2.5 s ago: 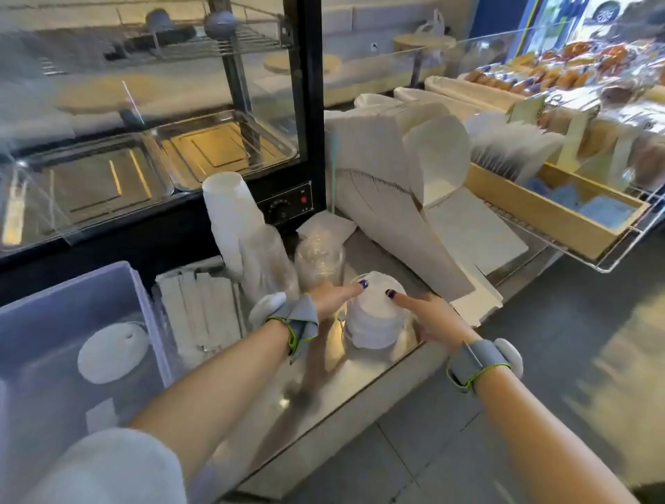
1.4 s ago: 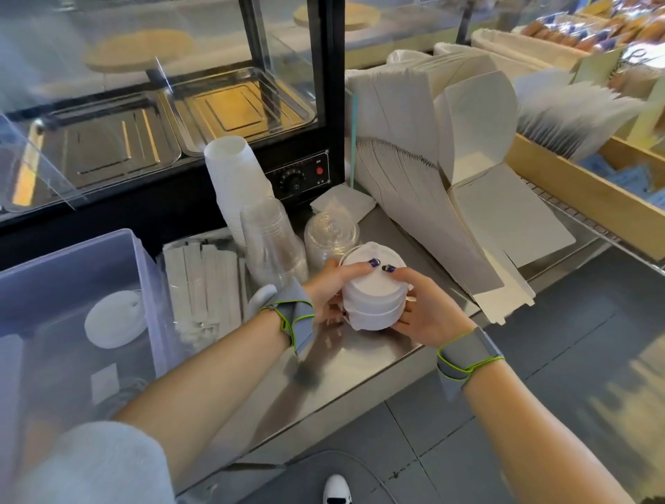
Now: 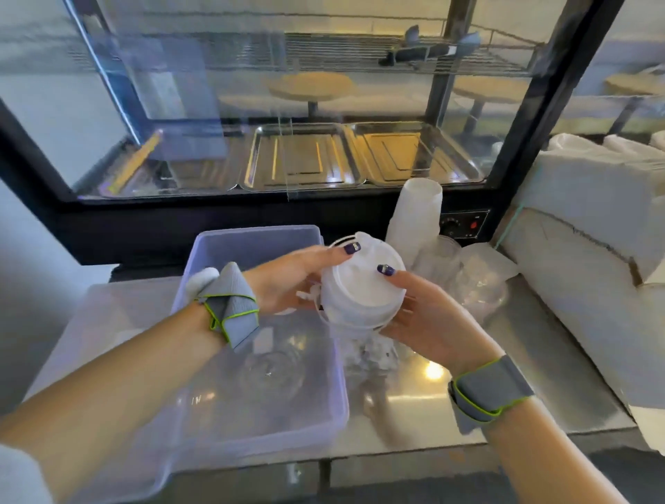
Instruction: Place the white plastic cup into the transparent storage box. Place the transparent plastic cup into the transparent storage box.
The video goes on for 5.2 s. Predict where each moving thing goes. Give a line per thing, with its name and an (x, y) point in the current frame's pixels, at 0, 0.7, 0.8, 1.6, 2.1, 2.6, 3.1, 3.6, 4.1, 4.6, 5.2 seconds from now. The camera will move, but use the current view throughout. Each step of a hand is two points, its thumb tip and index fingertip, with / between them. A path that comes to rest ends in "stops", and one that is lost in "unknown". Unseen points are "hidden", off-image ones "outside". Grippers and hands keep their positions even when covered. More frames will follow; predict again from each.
stack of white plastic cup lids: (361, 283) (264, 245) (267, 251) (281, 276) (280, 276) (274, 271) stops
left hand: (352, 251)/(353, 272) (252, 218)/(255, 233) (256, 224)/(263, 236) (271, 249)/(274, 261) (270, 247)/(270, 262) (259, 230)/(267, 245) (256, 218)/(250, 229) (401, 278)/(402, 283) (485, 305)/(479, 316) (495, 295)/(484, 300) (478, 306)/(475, 301)
right hand: (377, 277)/(365, 283) (273, 226)/(275, 235) (274, 228)/(269, 238) (286, 250)/(291, 270) (286, 246)/(298, 270) (286, 241)/(305, 251) (299, 233)/(297, 243) (446, 288)/(442, 293) (519, 295)/(520, 303) (481, 260)/(479, 276) (478, 283)/(492, 292)

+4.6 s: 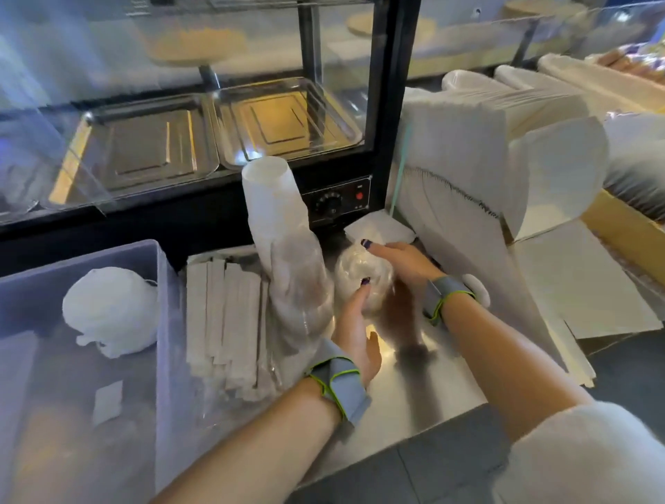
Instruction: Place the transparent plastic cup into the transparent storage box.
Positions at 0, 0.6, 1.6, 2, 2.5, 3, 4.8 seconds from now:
stack of clear plastic dome lids: (363, 274) (373, 286) (375, 312) (230, 321) (53, 389) (89, 434) (144, 380)
left hand: (374, 284)/(373, 286) (362, 298)/(362, 291) (363, 312)/(355, 317) (200, 332)/(194, 334) (3, 406)/(9, 405) (52, 436)/(35, 441) (113, 393)/(114, 378)
right hand: (362, 241)/(372, 255) (365, 267)/(381, 274) (384, 291)/(372, 297) (239, 300)/(229, 313) (25, 377)/(6, 389) (50, 414)/(42, 428) (110, 347)/(103, 355)

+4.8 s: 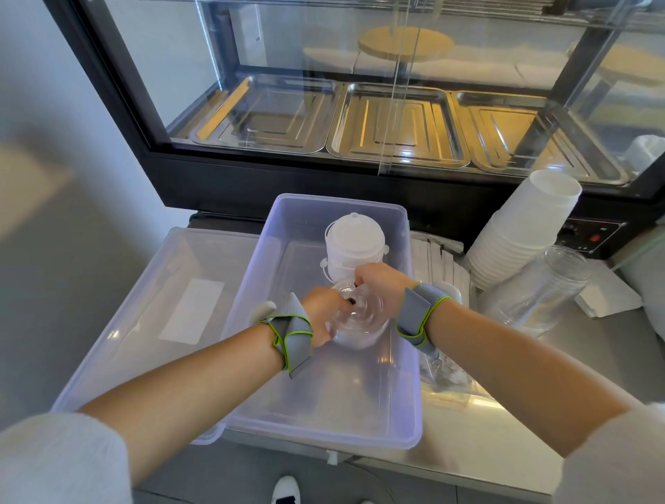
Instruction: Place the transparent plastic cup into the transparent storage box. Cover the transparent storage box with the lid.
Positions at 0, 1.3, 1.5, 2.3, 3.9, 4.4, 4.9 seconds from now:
translucent storage box lid with label: (179, 322) (179, 322) (179, 322) (179, 322) (187, 326) (183, 316) (223, 307)
left hand: (345, 314)/(351, 304) (345, 289)/(342, 284) (331, 276)/(326, 271) (149, 263)/(150, 261) (163, 264)/(136, 262) (199, 212)/(191, 208) (216, 184)/(214, 213)
right hand: (359, 279)/(366, 283) (361, 259)/(366, 262) (356, 245)/(363, 250) (213, 223)/(210, 233) (169, 235)/(201, 230) (166, 188)/(176, 194) (264, 190)/(247, 190)

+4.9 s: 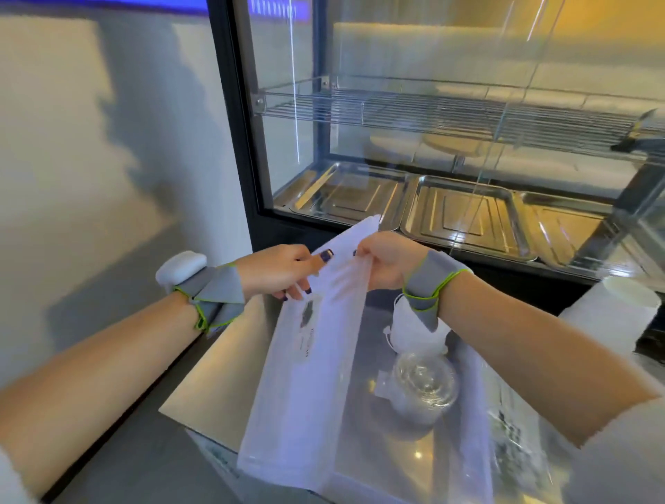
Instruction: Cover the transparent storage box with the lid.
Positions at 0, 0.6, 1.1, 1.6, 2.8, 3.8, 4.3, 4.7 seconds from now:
translucent storage box lid with label: (312, 353) (374, 366) (402, 368) (397, 374) (395, 380) (395, 369) stops
left hand: (329, 252)/(320, 273) (321, 284)/(315, 304) (361, 279)/(342, 297) (353, 282)/(335, 285) (363, 252)/(352, 272) (343, 275)/(333, 291) (337, 290)/(330, 310) (326, 314)/(317, 332)
right hand: (359, 260)/(349, 259) (439, 283)/(420, 292) (494, 303)/(487, 306) (484, 317)/(476, 327) (466, 280)/(459, 301) (487, 318)/(485, 326) (477, 332)/(473, 344) (464, 357)/(472, 391)

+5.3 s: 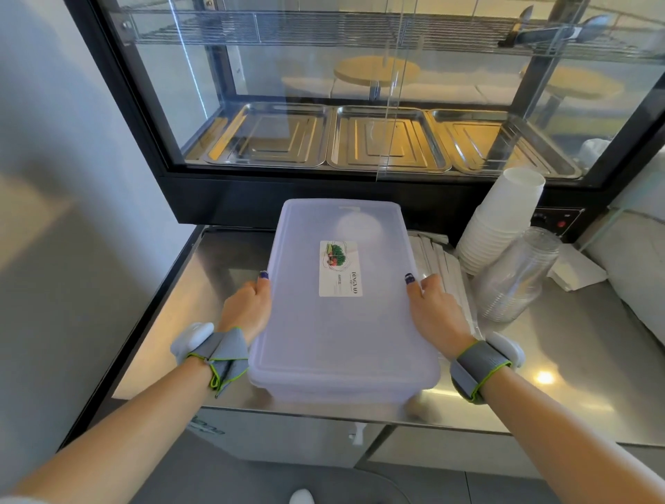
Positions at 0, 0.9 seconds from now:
left hand: (263, 272)/(259, 293) (266, 291)/(263, 317)
right hand: (407, 276)/(416, 295) (414, 306)/(422, 314)

